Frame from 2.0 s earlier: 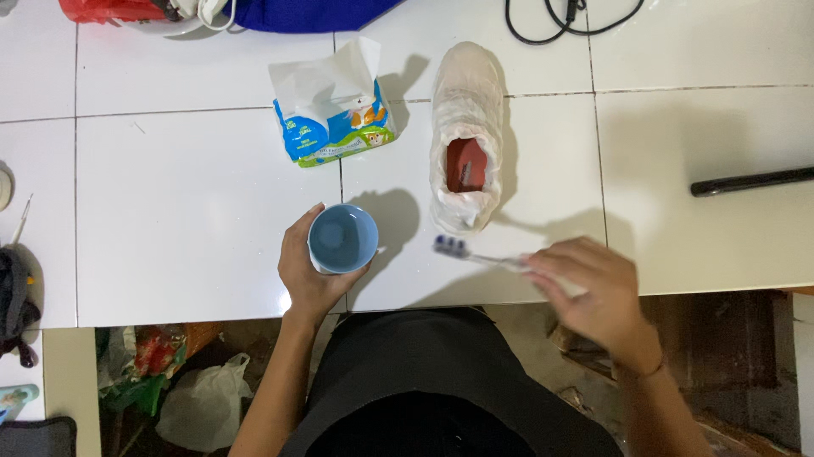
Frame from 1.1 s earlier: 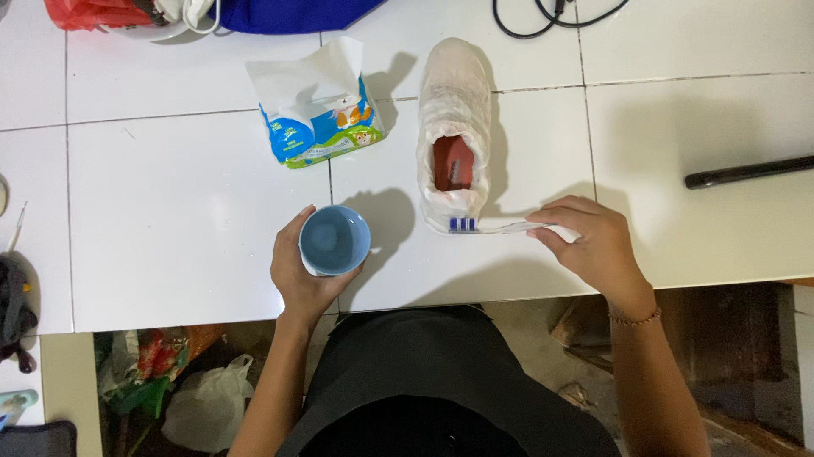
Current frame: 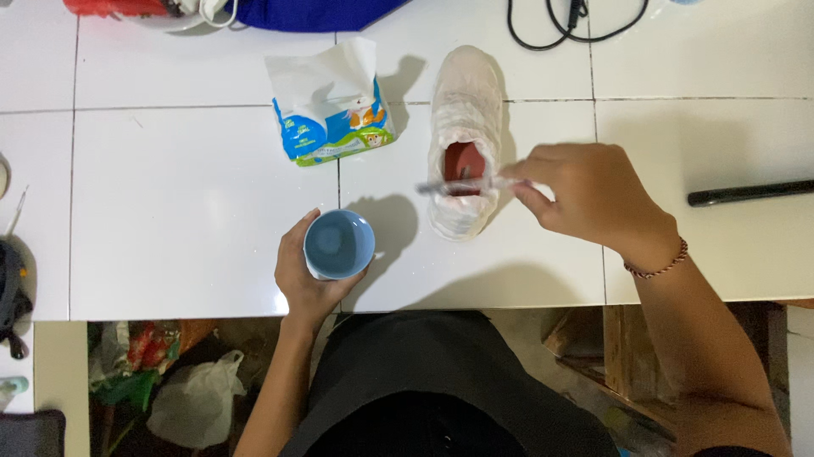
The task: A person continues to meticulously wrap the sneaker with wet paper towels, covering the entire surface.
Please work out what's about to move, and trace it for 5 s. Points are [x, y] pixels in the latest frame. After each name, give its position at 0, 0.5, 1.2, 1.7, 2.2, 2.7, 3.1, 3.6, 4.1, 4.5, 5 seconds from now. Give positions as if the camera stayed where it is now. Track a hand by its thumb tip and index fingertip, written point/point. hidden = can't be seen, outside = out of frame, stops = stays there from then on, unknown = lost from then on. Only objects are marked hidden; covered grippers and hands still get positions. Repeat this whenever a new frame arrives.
blue plastic cup: [340, 245] [343, 241] [356, 225] [377, 195] [390, 181] [378, 180] [371, 186] [370, 174] [369, 168] [367, 161] [369, 157]
blue and white toothbrush: [490, 184] [491, 177] [523, 184] [514, 177] [429, 173] [437, 187] [536, 173] [531, 172] [506, 197] [514, 205] [500, 182]
left hand: [367, 261]/[313, 217] [371, 257]/[318, 212] [380, 242]/[332, 195] [403, 214]/[354, 161] [411, 194]/[367, 144] [404, 199]/[348, 145] [394, 204]/[346, 152] [387, 191]/[345, 142] [388, 190]/[344, 138] [387, 183]/[341, 130] [387, 183]/[343, 127]
right hand: [514, 187]/[512, 184] [517, 181]/[505, 177] [552, 198]/[538, 184] [539, 194]/[526, 177] [459, 181]/[446, 177] [474, 206]/[471, 188] [566, 201]/[553, 174] [573, 189]/[558, 175] [525, 216]/[509, 200] [547, 225]/[535, 204] [519, 200]/[506, 181]

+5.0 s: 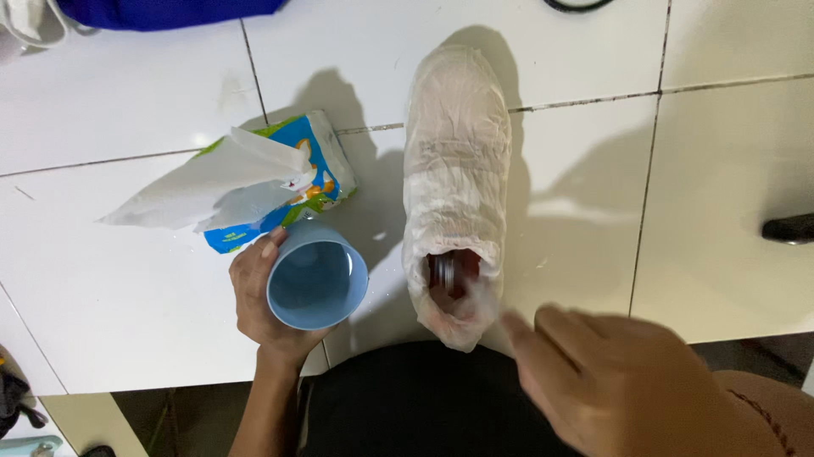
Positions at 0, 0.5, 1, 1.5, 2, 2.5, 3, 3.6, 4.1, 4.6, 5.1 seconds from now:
blue plastic cup: [317, 279] [324, 267] [310, 274] [298, 272] [304, 292] [304, 325] outside outside outside outside outside
blue and white toothbrush: [496, 317] [506, 346] [519, 323] [512, 318] [511, 342] [489, 339] [504, 322] [494, 348] outside [575, 224] [573, 285]
left hand: [347, 303]/[270, 250] [350, 296]/[275, 246] [346, 302]/[272, 247] [343, 296]/[265, 248] [348, 296]/[268, 249] [343, 307]/[271, 255] [346, 325]/[263, 302] [341, 376]/[254, 365] [303, 339]/[212, 342] [296, 325]/[164, 337] [201, 189]/[185, 167]
right hand: [521, 350]/[505, 323] [550, 395]/[515, 348] [555, 366]/[529, 339] [541, 354]/[521, 330] [549, 411]/[525, 348] [508, 380]/[494, 341] [532, 347]/[530, 335] [528, 343]/[501, 320] outside [578, 245]/[585, 236] [586, 273]/[609, 264]

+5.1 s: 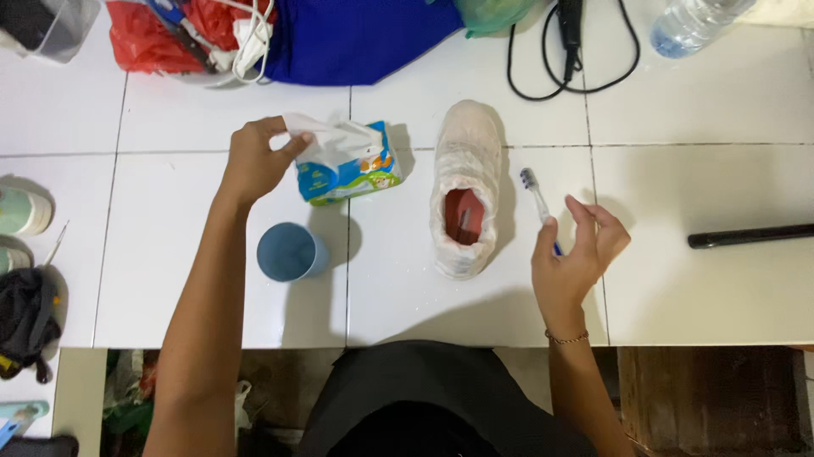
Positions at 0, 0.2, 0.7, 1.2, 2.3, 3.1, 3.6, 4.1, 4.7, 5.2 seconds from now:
white paper towel sheet: [327, 136] [329, 132] [321, 112] [315, 109] [353, 17] [455, 204] [425, 213] [404, 208] [468, 190] [470, 202]
left hand: [315, 135]/[307, 127] [299, 112]/[298, 122] [302, 84]/[295, 96] [284, 64]/[282, 73] [308, 30]/[294, 1] [326, 171]/[380, 180] [355, 177]/[389, 167] [332, 167]/[361, 160] [354, 194]/[398, 198] [433, 232]/[439, 208]
right hand: [554, 221]/[565, 201] [529, 194]/[533, 173] [365, 132]/[364, 103] [342, 101]/[337, 85] [417, 14]/outside [592, 178]/[570, 198] [519, 210]/[531, 164] [500, 213]/[508, 207] [569, 153]/[568, 148] [509, 172]/[508, 153]

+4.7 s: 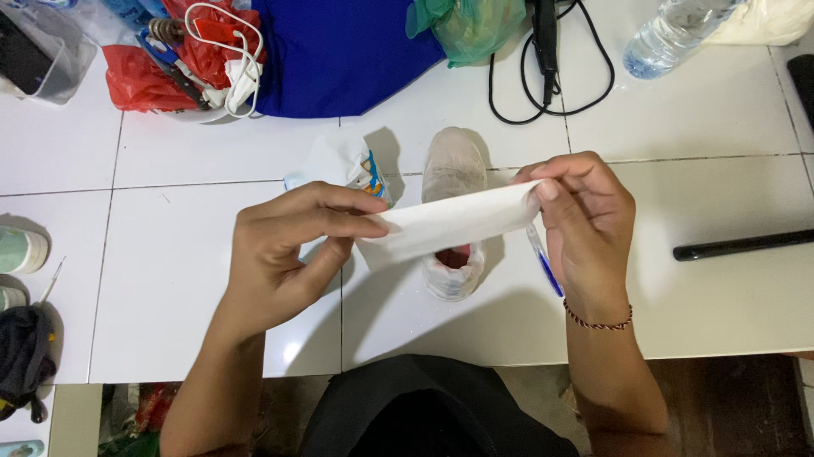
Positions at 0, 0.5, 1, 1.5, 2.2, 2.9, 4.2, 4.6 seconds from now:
white paper towel sheet: [448, 222] [454, 229] [439, 255] [467, 219] [436, 250] [466, 287] [463, 268] [448, 246]
left hand: [339, 231]/[380, 234] [420, 260]/[424, 237] [458, 263]/[425, 229] [448, 244]/[448, 211] [431, 229]/[436, 232] [423, 271]/[443, 253] [389, 273]/[425, 276] [432, 236]/[429, 229]
right hand: [541, 183]/[541, 178] [491, 198]/[489, 180] [466, 222]/[459, 216] [486, 200]/[478, 174] [449, 237]/[440, 218] [495, 256]/[499, 263] [482, 259]/[505, 214] [485, 232]/[502, 187]

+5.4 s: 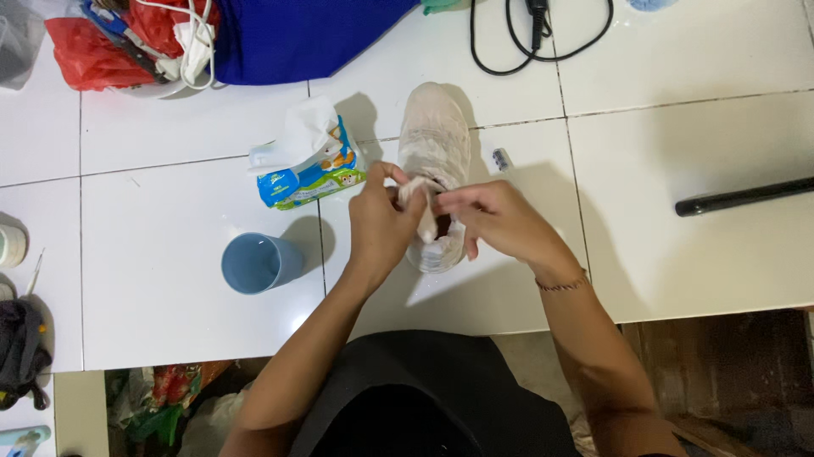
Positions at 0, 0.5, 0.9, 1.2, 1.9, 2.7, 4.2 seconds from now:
left hand: [419, 194]/[402, 184] [416, 206]/[408, 200] [432, 195]/[408, 196] [417, 191]/[411, 195] [419, 207]/[415, 201] [406, 208]/[402, 203] [427, 203]/[419, 195]
right hand: [464, 215]/[440, 198] [443, 230]/[429, 224] [501, 220]/[463, 195] [459, 225]/[439, 218] [436, 202]/[426, 194] [459, 233]/[428, 224] [462, 217]/[437, 210]

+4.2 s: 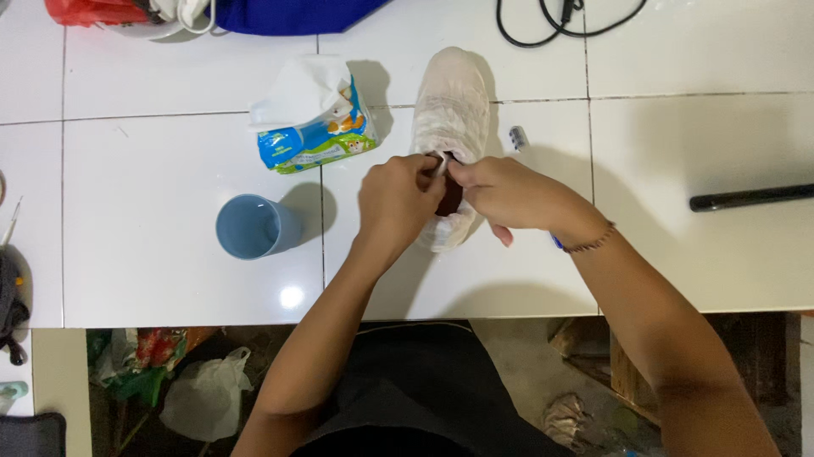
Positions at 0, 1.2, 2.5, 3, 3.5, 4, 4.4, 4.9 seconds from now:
blue plastic cup: [256, 226] [256, 226] [256, 226] [256, 226] [256, 226] [296, 230] [319, 218] [316, 209]
blue and white toothbrush: [523, 150] [523, 150] [523, 150] [536, 179] [390, 229] [314, 251] [427, 255] [460, 197]
white paper towel sheet: [438, 171] [426, 169] [417, 171] [424, 174] stops
left hand: [440, 177]/[431, 168] [419, 180]/[412, 177] [404, 177]/[400, 168] [401, 176]/[389, 173] [300, 266]/[202, 231] [316, 243]/[259, 213] [345, 238]/[288, 200] [347, 260]/[258, 230]
right hand: [477, 194]/[450, 186] [464, 186]/[439, 177] [445, 192]/[426, 194] [538, 206]/[554, 206] [439, 264]/[426, 239] [358, 259]/[345, 246] [463, 296]/[462, 265] [461, 210]/[464, 204]

